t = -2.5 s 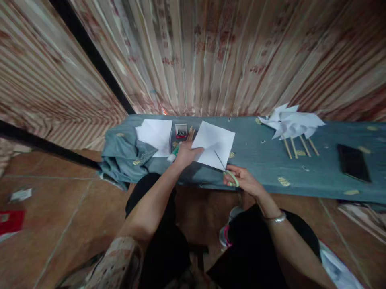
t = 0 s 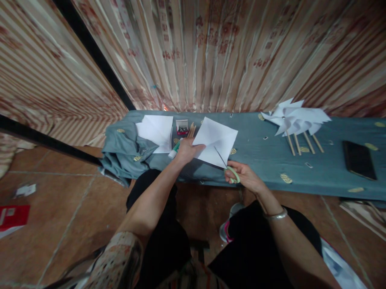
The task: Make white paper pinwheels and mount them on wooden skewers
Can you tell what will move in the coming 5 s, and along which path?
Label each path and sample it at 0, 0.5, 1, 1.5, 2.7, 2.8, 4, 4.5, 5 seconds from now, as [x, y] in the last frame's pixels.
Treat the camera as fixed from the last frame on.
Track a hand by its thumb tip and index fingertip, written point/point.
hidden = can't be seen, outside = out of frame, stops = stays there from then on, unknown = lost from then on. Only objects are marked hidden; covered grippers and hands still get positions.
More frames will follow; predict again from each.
white paper square: [215, 142] [215, 142] [220, 155] [225, 168] [227, 138] [226, 138] [207, 128] [210, 129] [210, 130]
scissors with light green handles: [227, 167] [227, 168] [259, 157] [248, 156] [252, 146] [251, 145] [219, 169] stops
right hand: [224, 174]/[221, 169] [223, 176]/[221, 171] [254, 162]/[247, 159] [239, 166]/[241, 156] [239, 149]/[244, 147] [237, 149]/[242, 147] [214, 176]/[211, 174] stops

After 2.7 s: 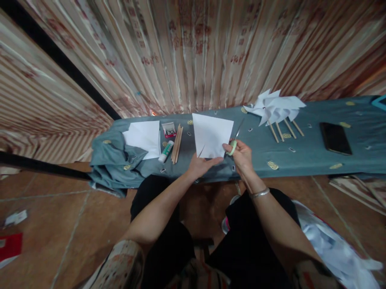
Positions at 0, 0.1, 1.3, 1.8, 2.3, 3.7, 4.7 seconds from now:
white paper square: [212, 136] [210, 135] [192, 128] [195, 129] [195, 130] [198, 131] [201, 134]
scissors with light green handles: [235, 140] [234, 139] [207, 166] [208, 165] stops
left hand: [221, 159]/[217, 147] [218, 154]/[215, 145] [196, 140]/[188, 132] [198, 142]/[190, 133] [199, 142]/[191, 134] [198, 145]/[194, 139] [201, 147]/[198, 143]
right hand: [223, 144]/[229, 142] [222, 144]/[227, 142] [202, 173]/[201, 173] [203, 171]/[201, 172] stops

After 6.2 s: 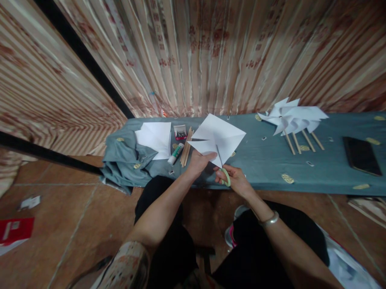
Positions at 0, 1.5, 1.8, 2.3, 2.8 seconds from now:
scissors with light green handles: [223, 167] [222, 168] [222, 168] [220, 171] [256, 163]
left hand: [217, 154]/[213, 151] [217, 156]/[213, 151] [216, 156]/[213, 151] [213, 153]/[208, 147] [210, 154]/[203, 146]
right hand: [214, 174]/[213, 173] [214, 175]/[215, 175] [213, 174]/[215, 175] [216, 176]/[215, 179] [252, 168]/[246, 168]

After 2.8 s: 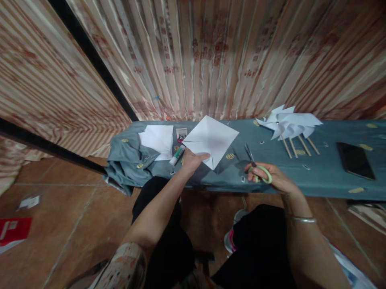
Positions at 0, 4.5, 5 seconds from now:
scissors with light green handles: [254, 165] [221, 172] [222, 172]
left hand: [210, 156]/[204, 148] [208, 149]/[199, 140] unknown
right hand: [250, 169]/[245, 170] [216, 178]/[215, 179] [217, 176]/[215, 178]

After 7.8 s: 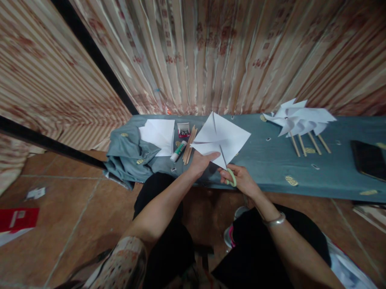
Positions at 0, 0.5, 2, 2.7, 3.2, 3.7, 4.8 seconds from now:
white paper square: [220, 140] [220, 140] [215, 142] [233, 152] [227, 143] [211, 130] [214, 132]
scissors with light green handles: [227, 168] [227, 168] [263, 155] [263, 153] [251, 146] [241, 153] [227, 169]
left hand: [221, 153]/[214, 143] [221, 153]/[214, 143] [216, 154]/[210, 143] [225, 158]/[223, 158] [231, 150]/[227, 148] [212, 142]/[207, 134] [215, 144]/[208, 135]
right hand: [218, 173]/[220, 175] [218, 173]/[221, 176] [250, 158]/[249, 156] [247, 161]/[252, 155] [237, 149]/[241, 147] [228, 154]/[228, 154] [220, 172]/[217, 175]

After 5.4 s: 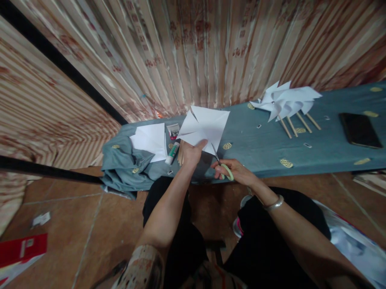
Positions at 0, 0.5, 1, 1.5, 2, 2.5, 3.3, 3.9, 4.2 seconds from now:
white paper square: [204, 129] [204, 129] [204, 129] [204, 130] [203, 130] [206, 132] [209, 133] stops

